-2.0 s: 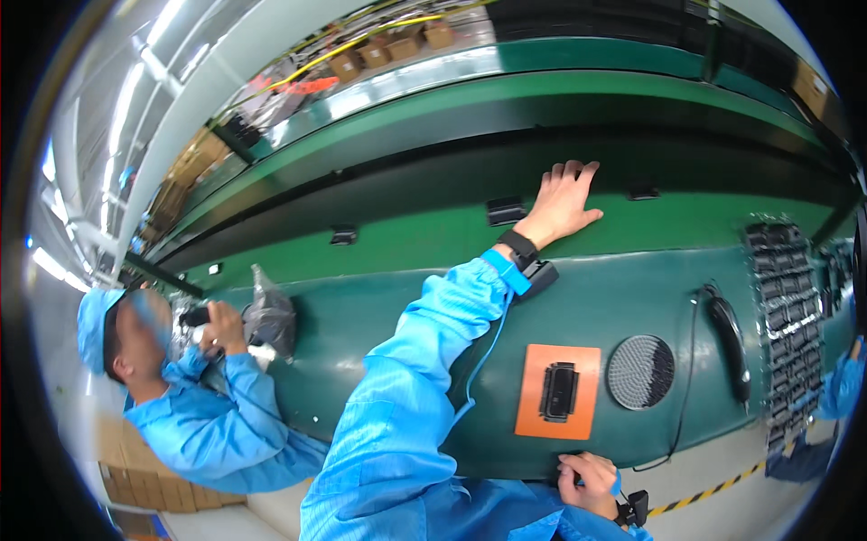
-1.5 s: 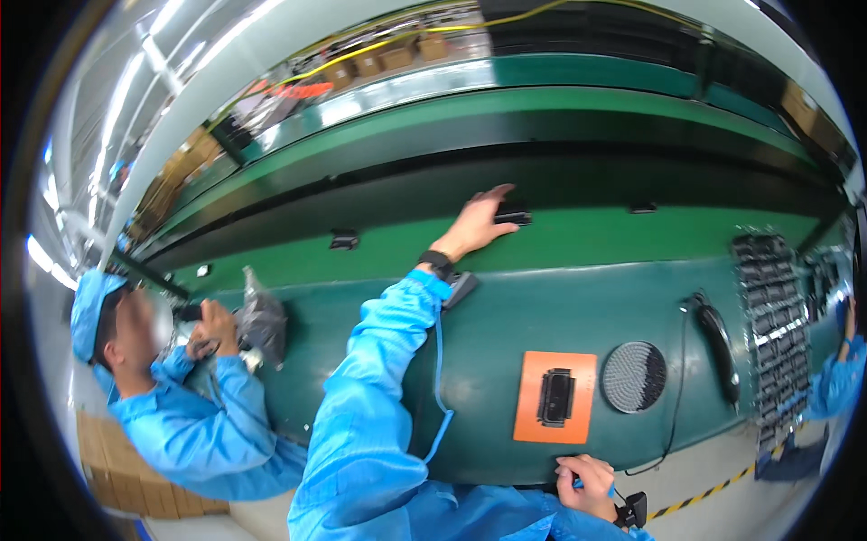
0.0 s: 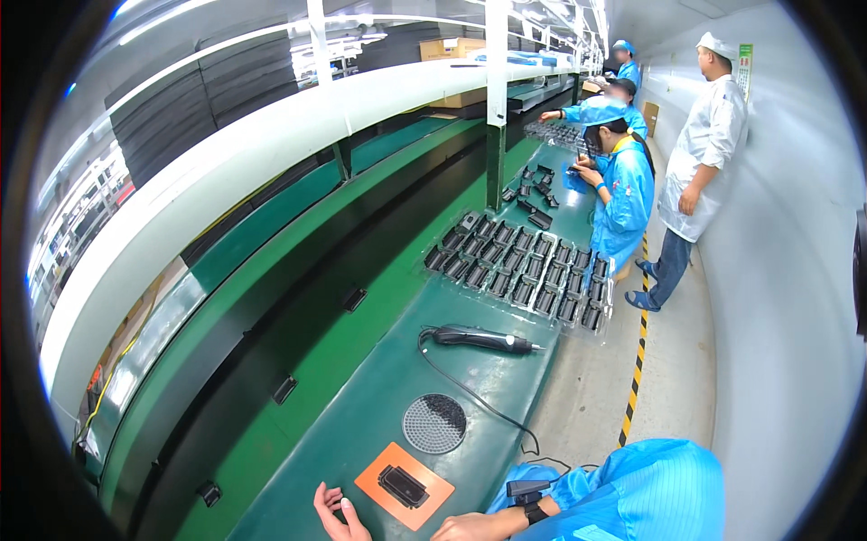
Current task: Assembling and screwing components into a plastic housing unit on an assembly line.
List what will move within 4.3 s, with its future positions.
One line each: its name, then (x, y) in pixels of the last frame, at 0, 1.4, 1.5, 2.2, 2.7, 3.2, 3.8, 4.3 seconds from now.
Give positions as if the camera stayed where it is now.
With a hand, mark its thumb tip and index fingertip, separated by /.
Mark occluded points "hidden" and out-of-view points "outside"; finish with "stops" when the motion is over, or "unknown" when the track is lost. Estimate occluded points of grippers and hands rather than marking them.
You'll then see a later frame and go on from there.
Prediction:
left hand: (345, 499)/(326, 483) (340, 491)/(322, 476) (338, 493)/(321, 478) (360, 480)/(343, 469) (365, 479)/(347, 466) (357, 483)/(341, 472) (298, 484)/(293, 470) (333, 490)/(323, 478)
right hand: outside outside outside (440, 526)/(433, 527) (441, 529)/(434, 527) (448, 537)/(433, 538) outside outside

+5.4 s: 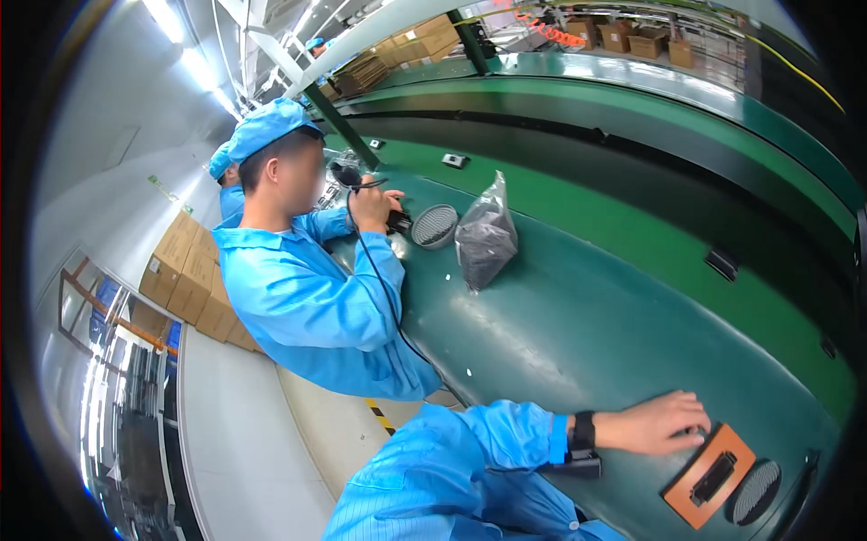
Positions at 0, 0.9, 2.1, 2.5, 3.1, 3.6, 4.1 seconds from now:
left hand: (694, 448)/(701, 435) (693, 416)/(702, 411) (649, 475)/(714, 429) (649, 469)/(712, 423) (459, 505)/(443, 505) (457, 486)/(447, 491) (475, 434)/(467, 438)
right hand: (622, 518)/(618, 525) outside (670, 497)/(719, 485) (671, 509)/(683, 505) (681, 520)/(676, 522) (680, 521)/(674, 526) outside

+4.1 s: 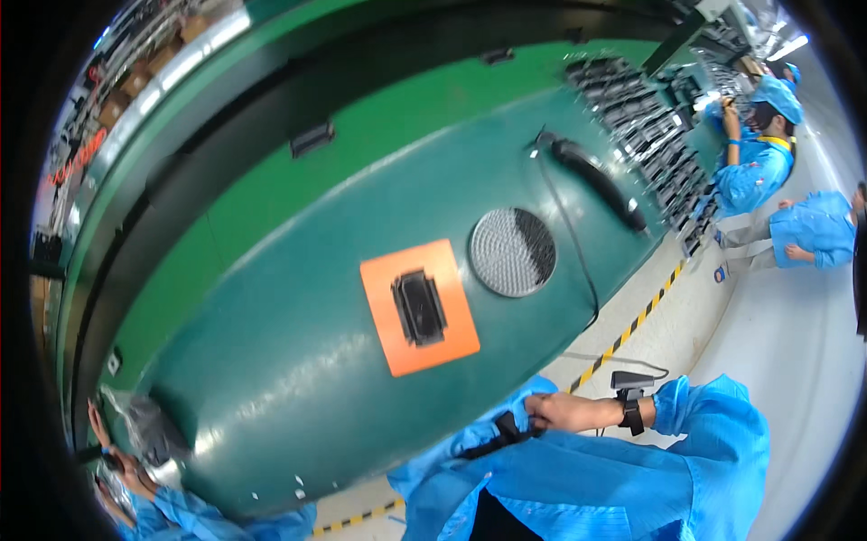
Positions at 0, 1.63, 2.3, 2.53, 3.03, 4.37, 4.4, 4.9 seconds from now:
left hand: (369, 453)/(373, 461) (481, 452)/(477, 438) (475, 446)/(477, 426) (488, 446)/(478, 419) (512, 450)/(505, 417) (506, 462)/(494, 441) (506, 461)/(493, 439) (501, 466)/(490, 438)
right hand: (533, 422)/(536, 414) (524, 428)/(525, 420) (514, 447)/(505, 445) (515, 438)/(512, 427) (548, 401)/(538, 393) (547, 402)/(565, 408) (547, 400)/(565, 406) (528, 420)/(531, 411)

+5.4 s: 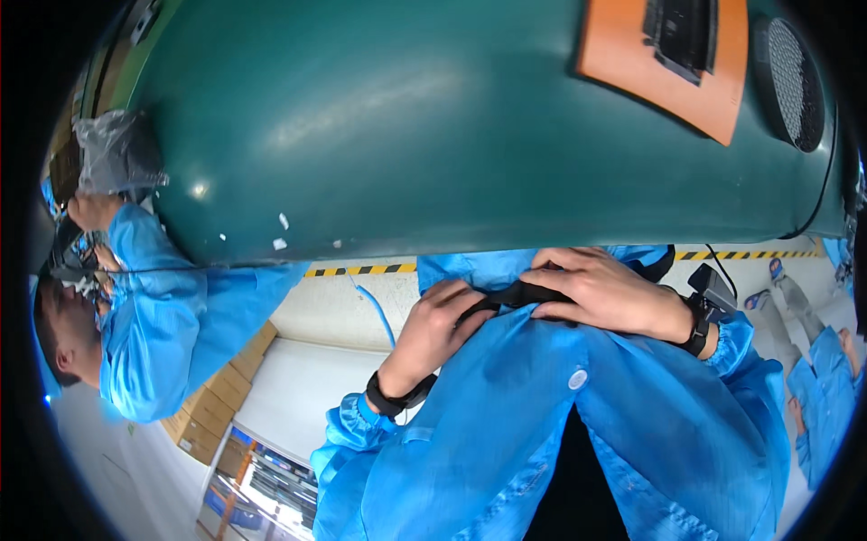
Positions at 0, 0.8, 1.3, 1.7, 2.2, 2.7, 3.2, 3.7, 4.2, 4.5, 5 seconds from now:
left hand: (485, 312)/(482, 296) (484, 304)/(472, 292) (463, 308)/(454, 307) (497, 310)/(485, 280) (529, 321)/(527, 304) (552, 319)/(556, 288) (561, 323)/(571, 289) (560, 326)/(569, 294) stops
right hand: (541, 315)/(531, 279) (533, 299)/(536, 273) (510, 302)/(515, 291) (500, 286)/(519, 301) (583, 314)/(591, 277) (583, 317)/(586, 283) (582, 321)/(583, 289) (581, 324)/(583, 293) (583, 324)/(577, 293) stops

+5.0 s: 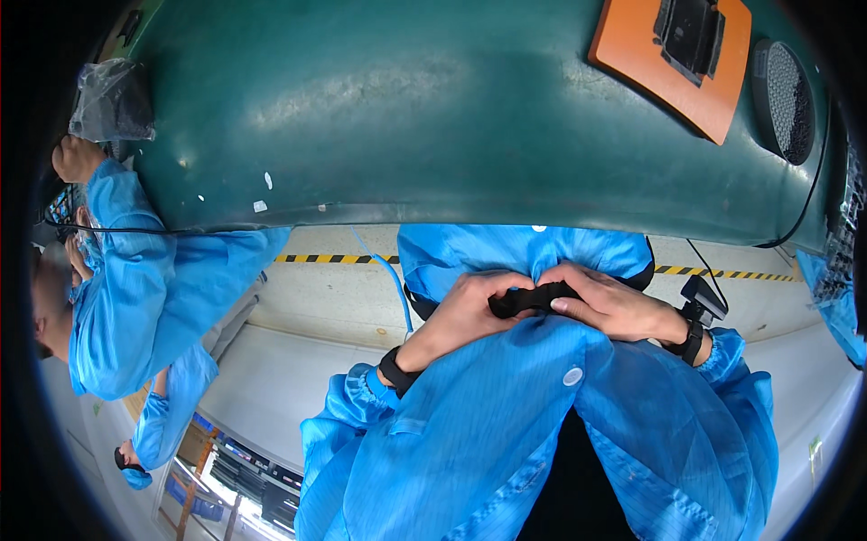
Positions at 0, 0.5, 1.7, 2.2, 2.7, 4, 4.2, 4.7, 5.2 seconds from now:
left hand: (530, 318)/(536, 287) (530, 312)/(540, 284) (521, 293)/(513, 222) (490, 298)/(486, 274) (477, 281)/(462, 263) (505, 272)/(504, 252) (502, 279)/(509, 250) (469, 290)/(447, 311) (450, 247)/(442, 283)
right hand: (553, 311)/(542, 284) (555, 312)/(544, 282) (508, 291)/(524, 279) (516, 246)/(536, 260) (519, 242)/(533, 255) (552, 261)/(548, 252) (547, 271)/(544, 260) (557, 287)/(536, 257) (459, 308)/(459, 260)

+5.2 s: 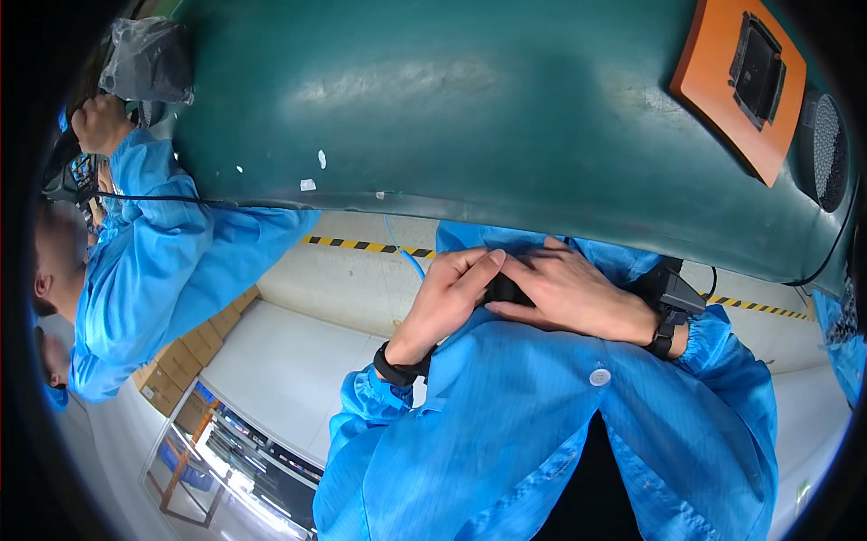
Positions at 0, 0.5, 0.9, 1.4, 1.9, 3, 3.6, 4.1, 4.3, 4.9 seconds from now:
left hand: (499, 252)/(488, 287) (510, 250)/(498, 289) (498, 285)/(488, 312) (455, 254)/(446, 267) (383, 283)/(377, 267) unknown
right hand: (498, 313)/(502, 265) (537, 306)/(547, 270) (544, 320)/(551, 288) (559, 306)/(563, 273) (682, 292)/(679, 281) (838, 248)/(842, 235) (828, 234)/(835, 219) (773, 256)/(785, 238) (774, 239)/(785, 217) (824, 190)/(845, 174)

